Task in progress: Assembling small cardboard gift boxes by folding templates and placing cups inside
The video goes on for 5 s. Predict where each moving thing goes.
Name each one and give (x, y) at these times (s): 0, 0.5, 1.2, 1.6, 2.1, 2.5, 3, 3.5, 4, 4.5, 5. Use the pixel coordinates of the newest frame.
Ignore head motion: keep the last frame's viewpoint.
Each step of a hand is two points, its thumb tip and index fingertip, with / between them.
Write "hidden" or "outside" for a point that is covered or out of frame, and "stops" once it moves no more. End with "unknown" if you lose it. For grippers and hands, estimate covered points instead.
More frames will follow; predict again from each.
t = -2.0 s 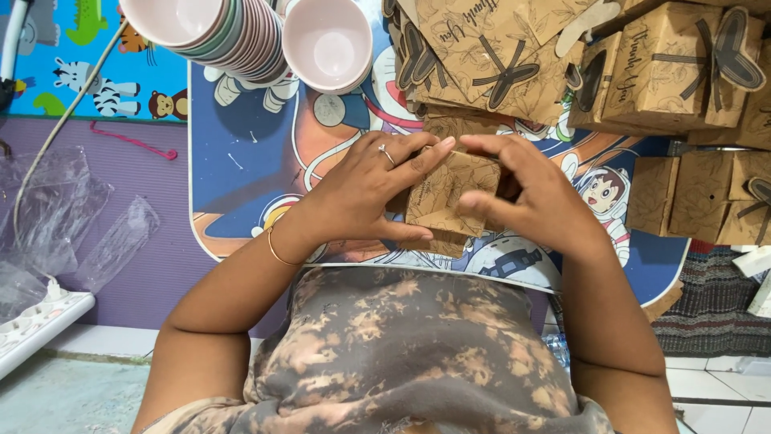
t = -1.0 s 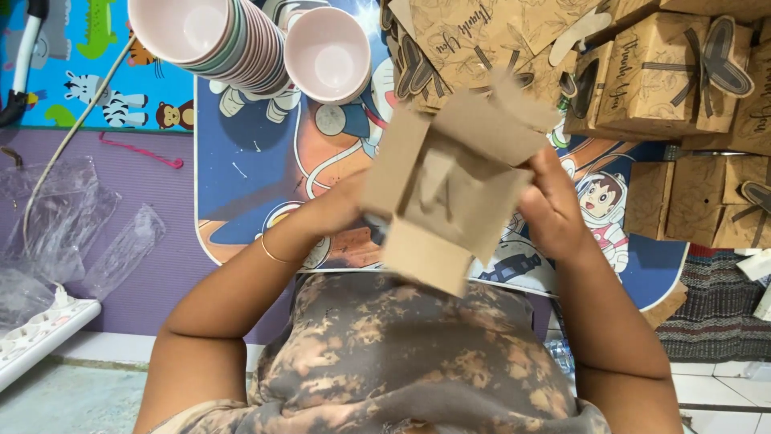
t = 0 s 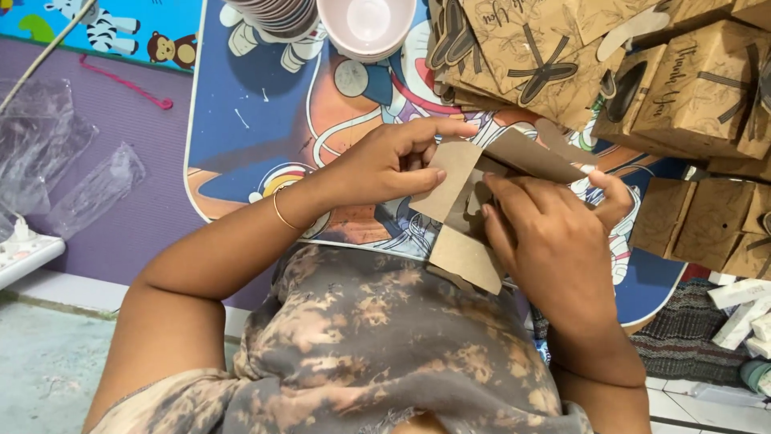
kraft cardboard gift box: (484, 203) (481, 195) (463, 201) (440, 222) (472, 207) (462, 209) stops
left hand: (438, 174)/(474, 131) (434, 164)/(469, 128) (431, 144)/(434, 128) (439, 160)/(439, 148) (402, 98)/(394, 78) (385, 60)/(374, 49) (311, 21)/(305, 21) outside outside outside outside
right hand: (487, 205)/(489, 181) (481, 214)/(478, 214) (511, 171)/(524, 170) (475, 209)/(512, 220) (519, 178)/(544, 206) (509, 181)/(532, 206) (506, 177)/(529, 202) (503, 177)/(525, 202) (506, 182)/(540, 207) stops

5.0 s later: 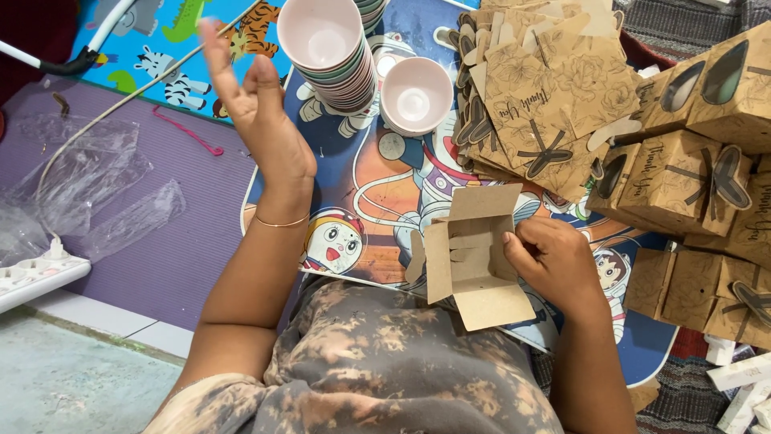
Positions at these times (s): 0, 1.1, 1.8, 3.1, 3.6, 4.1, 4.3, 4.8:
kraft cardboard gift box: (477, 254) (485, 257) (484, 255) (498, 294) (498, 294) (504, 288) (503, 272) (482, 246)
small pink cup: (416, 95) (416, 95) (411, 112) (526, 205) (582, 236) (575, 223) (583, 215) (523, 235)
left hand: (245, 61)/(220, 37) (440, 177)/(450, 173) (424, 150)/(412, 145) (465, 209)/(489, 220) (465, 223)/(474, 214) (460, 283)/(437, 259) (466, 249)/(453, 244) (456, 207)/(445, 211)
right hand: (512, 237)/(541, 256) (509, 233)/(524, 256) (504, 234)/(522, 255) (551, 234)/(532, 223) (624, 254)/(578, 247) (609, 236)/(573, 238) (612, 227)/(581, 232) (535, 221)/(542, 223)

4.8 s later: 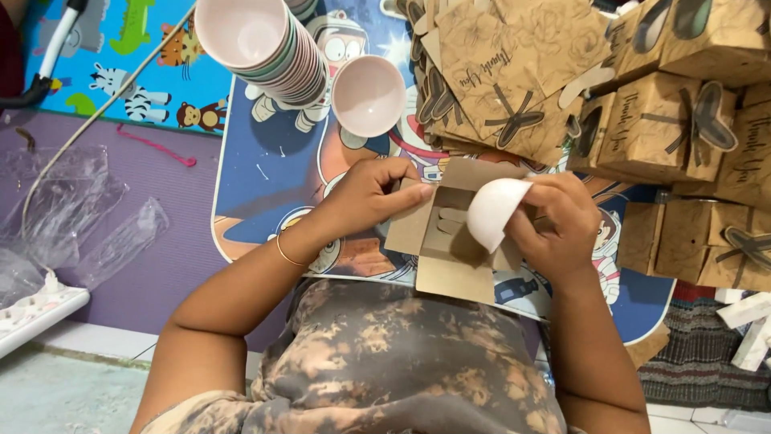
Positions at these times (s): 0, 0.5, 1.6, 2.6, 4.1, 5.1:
kraft cardboard gift box: (458, 229) (463, 231) (458, 224) (459, 232) (461, 213) (452, 221)
small pink cup: (498, 212) (465, 227) (457, 224) (457, 224) hidden hidden
left hand: (426, 192)/(417, 197) (425, 193)/(417, 199) (420, 178)/(405, 194) (427, 235)/(420, 207) (434, 214)/(447, 201) (406, 194)/(442, 189)
right hand: (509, 196)/(516, 196) (482, 205)/(478, 203) (509, 184)/(523, 154) (479, 211)/(483, 202) (526, 232)/(511, 187) (474, 228)/(476, 195)

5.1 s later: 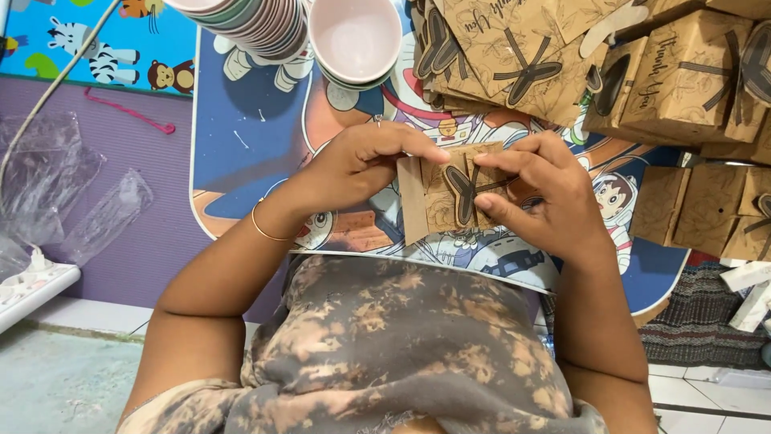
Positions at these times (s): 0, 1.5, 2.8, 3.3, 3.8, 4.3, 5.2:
kraft cardboard gift box: (455, 190) (455, 201) (454, 181) (451, 175) stops
left hand: (404, 160)/(445, 154) (423, 233)/(433, 216) (434, 166)/(426, 162) (427, 145)/(427, 139) (418, 131)/(417, 133) (436, 164)/(430, 154) (427, 156)/(424, 153)
right hand: (480, 197)/(483, 160) (481, 192)/(486, 166) (509, 166)/(513, 142) (510, 169)/(503, 158) (512, 170)/(505, 161) (483, 188)/(481, 175) (499, 179)/(501, 168)

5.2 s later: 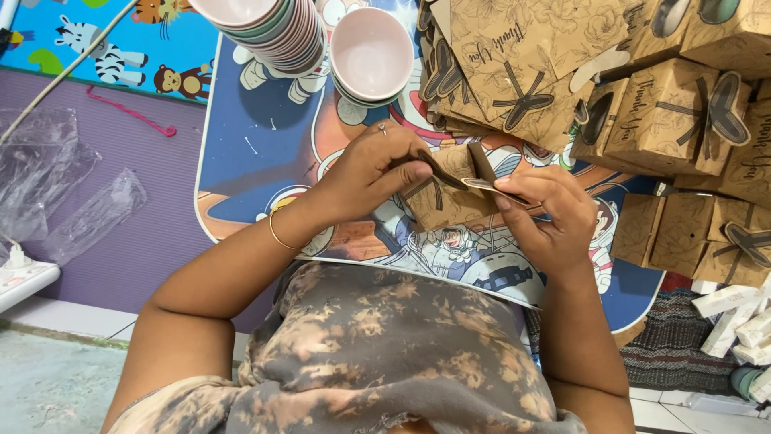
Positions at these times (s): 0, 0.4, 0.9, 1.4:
right hand: (497, 194)/(499, 185) (492, 195)/(489, 190) (477, 206)/(476, 196) (484, 202)/(484, 194)

